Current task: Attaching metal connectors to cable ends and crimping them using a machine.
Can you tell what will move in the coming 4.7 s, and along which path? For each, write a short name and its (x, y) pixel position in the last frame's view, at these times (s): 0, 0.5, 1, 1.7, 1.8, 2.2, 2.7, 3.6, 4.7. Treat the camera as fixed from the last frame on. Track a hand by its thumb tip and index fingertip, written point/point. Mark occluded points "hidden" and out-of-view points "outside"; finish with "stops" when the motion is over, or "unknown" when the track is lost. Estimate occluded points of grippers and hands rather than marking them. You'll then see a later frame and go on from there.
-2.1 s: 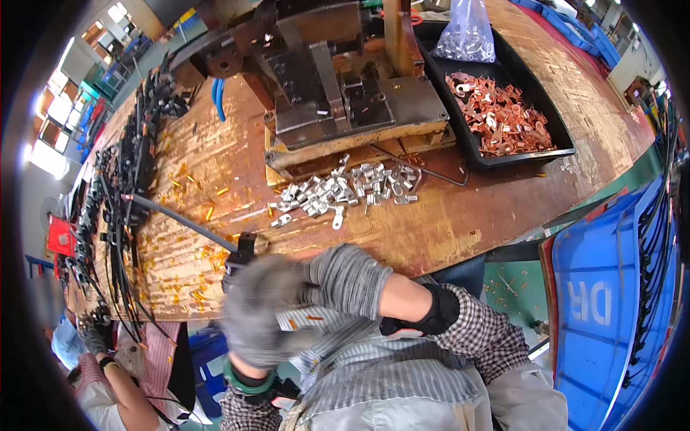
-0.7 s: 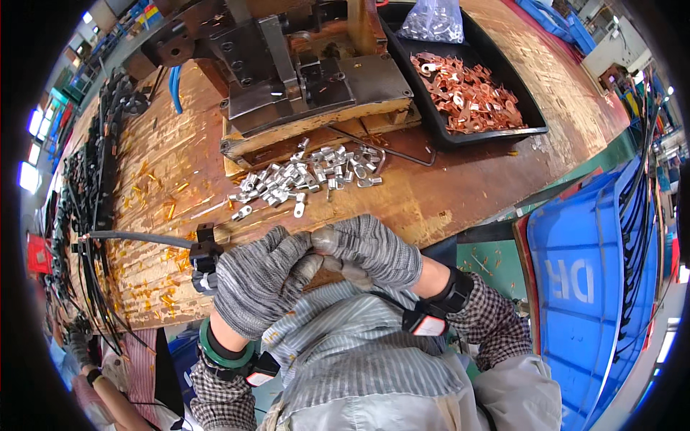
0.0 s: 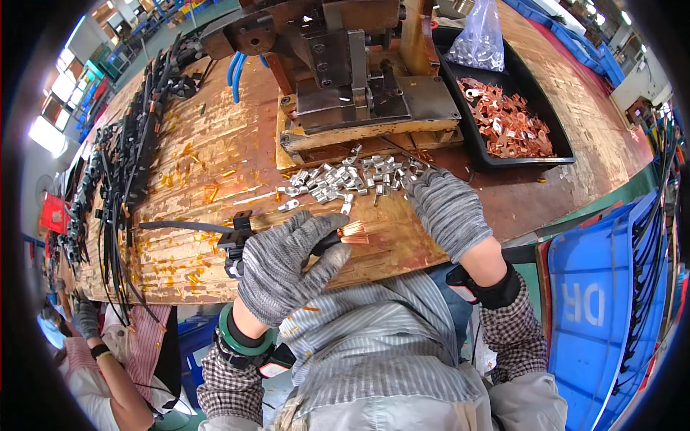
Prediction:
black cable with plastic clamp block: (236, 246) (238, 244) (239, 241) (239, 242) (239, 242) (242, 242) (239, 244) (240, 248) (219, 149)
silver metal cable lug: hidden (406, 204) (368, 224) (369, 224) (368, 224) (362, 227) (354, 242) (385, 214) (360, 98)
left hand: (344, 251)/(337, 218) (337, 232)/(340, 215) (341, 234)/(342, 214) (353, 235)/(353, 212) (352, 236)/(353, 212) (352, 242)/(351, 210) (356, 257)/(340, 244) (258, 257)/(219, 236) (209, 145)/(195, 147)
right hand: (418, 198)/(418, 186) (405, 214)/(402, 201) (381, 224)/(376, 218) (383, 222)/(375, 215) (383, 222)/(376, 215) (383, 222)/(376, 216) (372, 237)/(363, 229) (401, 207)/(391, 203) (372, 96)/(371, 89)

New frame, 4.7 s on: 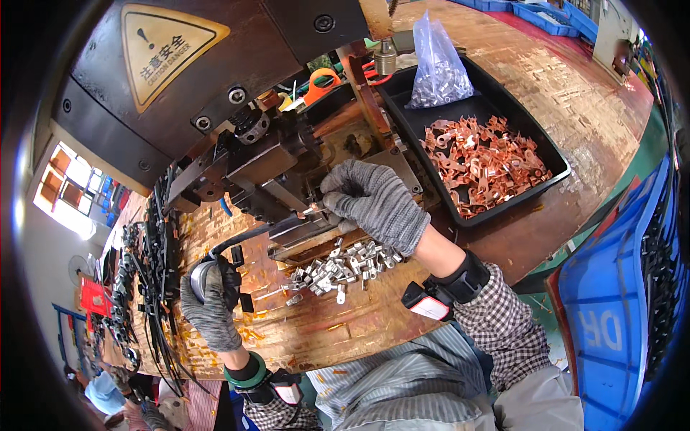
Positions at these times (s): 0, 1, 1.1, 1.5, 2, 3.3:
left hand: (214, 269)/(205, 266) (215, 264)/(204, 263) (214, 265)/(204, 263) (215, 265)/(206, 263) (215, 267)/(206, 266) outside
right hand: (329, 200)/(327, 192) (324, 189)/(327, 183) (325, 188)/(328, 181) (344, 172)/(347, 168) (377, 154)/(377, 150) unknown

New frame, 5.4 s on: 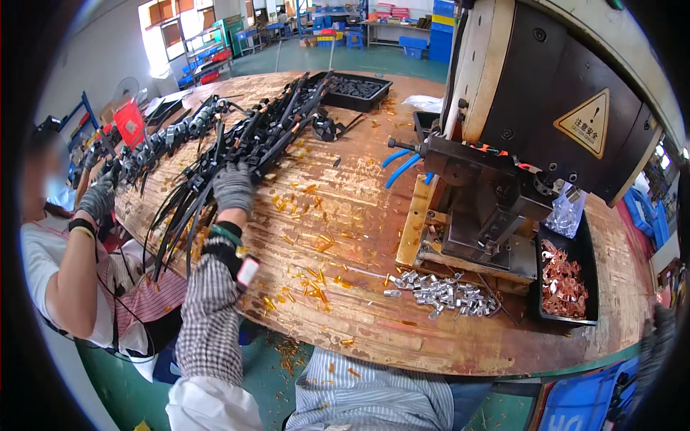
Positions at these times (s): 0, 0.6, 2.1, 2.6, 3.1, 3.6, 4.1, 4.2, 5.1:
black cable with plastic clamp block: hidden (356, 169) (299, 290) (276, 273) (272, 271) (302, 290) (300, 257) (297, 259) (321, 276)
left hand: (251, 179)/(245, 166) (340, 271)/(347, 257) (287, 306)/(299, 278) (440, 373)/(447, 350) (429, 371)/(428, 354) (443, 349)/(453, 334) (451, 332)/(451, 320) (451, 334)/(451, 323) (453, 335)/(468, 315)

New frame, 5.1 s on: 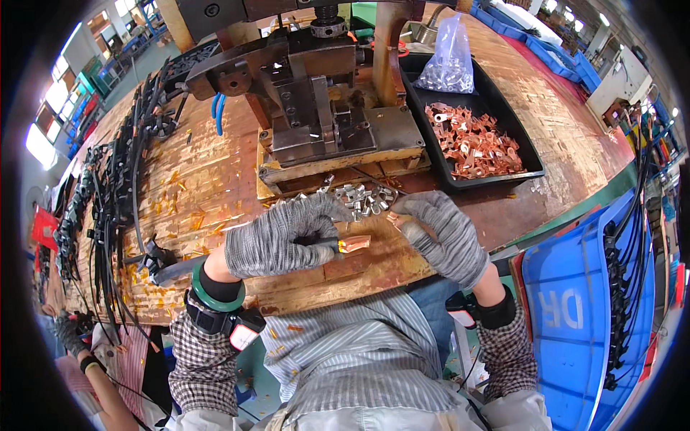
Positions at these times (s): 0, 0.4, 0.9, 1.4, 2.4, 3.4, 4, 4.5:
black cable with plastic clamp block: (157, 262) (159, 263) (160, 277) (158, 263) (161, 263) (159, 261) (241, 160) (251, 145)
copper ring terminal: (396, 220) (398, 223) (398, 223) (380, 251) (366, 240) (347, 239) (336, 147) (330, 134)
left hand: (333, 255)/(346, 224) (339, 277)/(336, 259) (336, 267)/(335, 250) (334, 265)/(334, 244) (336, 265)/(332, 240) (278, 262)/(279, 239) (241, 168)/(243, 166) (238, 154)/(239, 157)
right hand: (404, 232)/(400, 211) (346, 275)/(347, 274) (406, 236)/(403, 252) (391, 238)/(394, 225) (371, 256)/(370, 237) (360, 239)/(353, 227) (358, 137)/(347, 129) (349, 121)/(342, 116)

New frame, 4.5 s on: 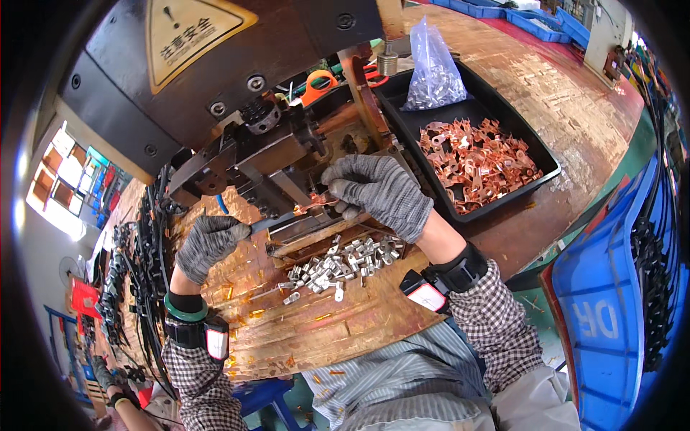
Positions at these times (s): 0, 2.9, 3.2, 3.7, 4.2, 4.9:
black cable with plastic clamp block: (250, 228) (231, 331) (223, 339) (232, 335) (248, 331) (250, 337)
copper ring terminal: (321, 200) (94, 281) (133, 318) (140, 315) (149, 314) (156, 327)
left hand: (243, 235)/(247, 235) (117, 290)/(107, 290) (293, 363)/(287, 348) (300, 334)/(293, 334) (320, 341)/(323, 326) (330, 330)/(333, 316)
right hand: (333, 186)/(327, 181) (316, 343)/(321, 338) (326, 324)/(330, 324) (320, 353)/(310, 332) (352, 316)/(360, 314) (364, 270)/(372, 257)

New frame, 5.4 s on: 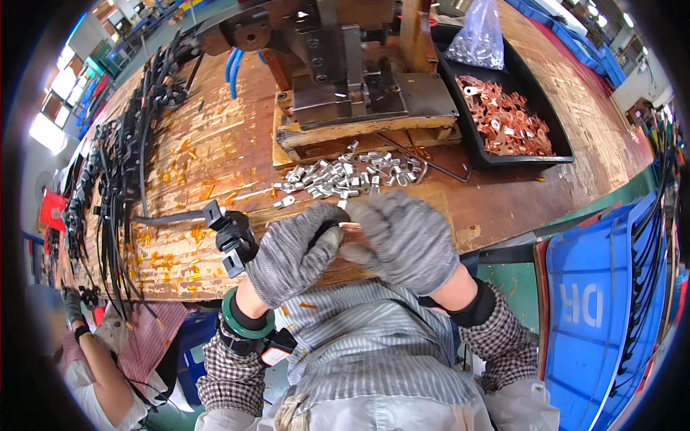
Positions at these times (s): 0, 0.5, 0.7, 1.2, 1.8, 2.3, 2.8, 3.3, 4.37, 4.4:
black cable with plastic clamp block: (234, 238) (239, 238) (237, 236) (235, 232) (241, 233) (242, 235) (241, 236) (243, 233) (183, 119) (186, 114)
silver metal cable lug: hidden hidden hidden hidden (369, 229) (365, 230) (367, 234) (358, 234) (370, 121) (368, 116)
left hand: (337, 233)/(338, 217) (342, 267)/(343, 243) (345, 269)/(344, 249) (340, 247)/(339, 230) (346, 237)/(345, 222) (349, 243)/(350, 224) (354, 248)/(355, 224) (192, 247)/(192, 248) (200, 153)/(203, 121) (203, 145)/(204, 116)
right hand: (351, 242)/(362, 203) (358, 249)/(347, 260) (359, 251)/(356, 266) (376, 182)/(385, 165) (383, 229)/(365, 222) (379, 225)/(366, 223) (380, 226)/(368, 225) (362, 240)/(358, 228) (399, 121)/(385, 114) (398, 115)/(385, 106)

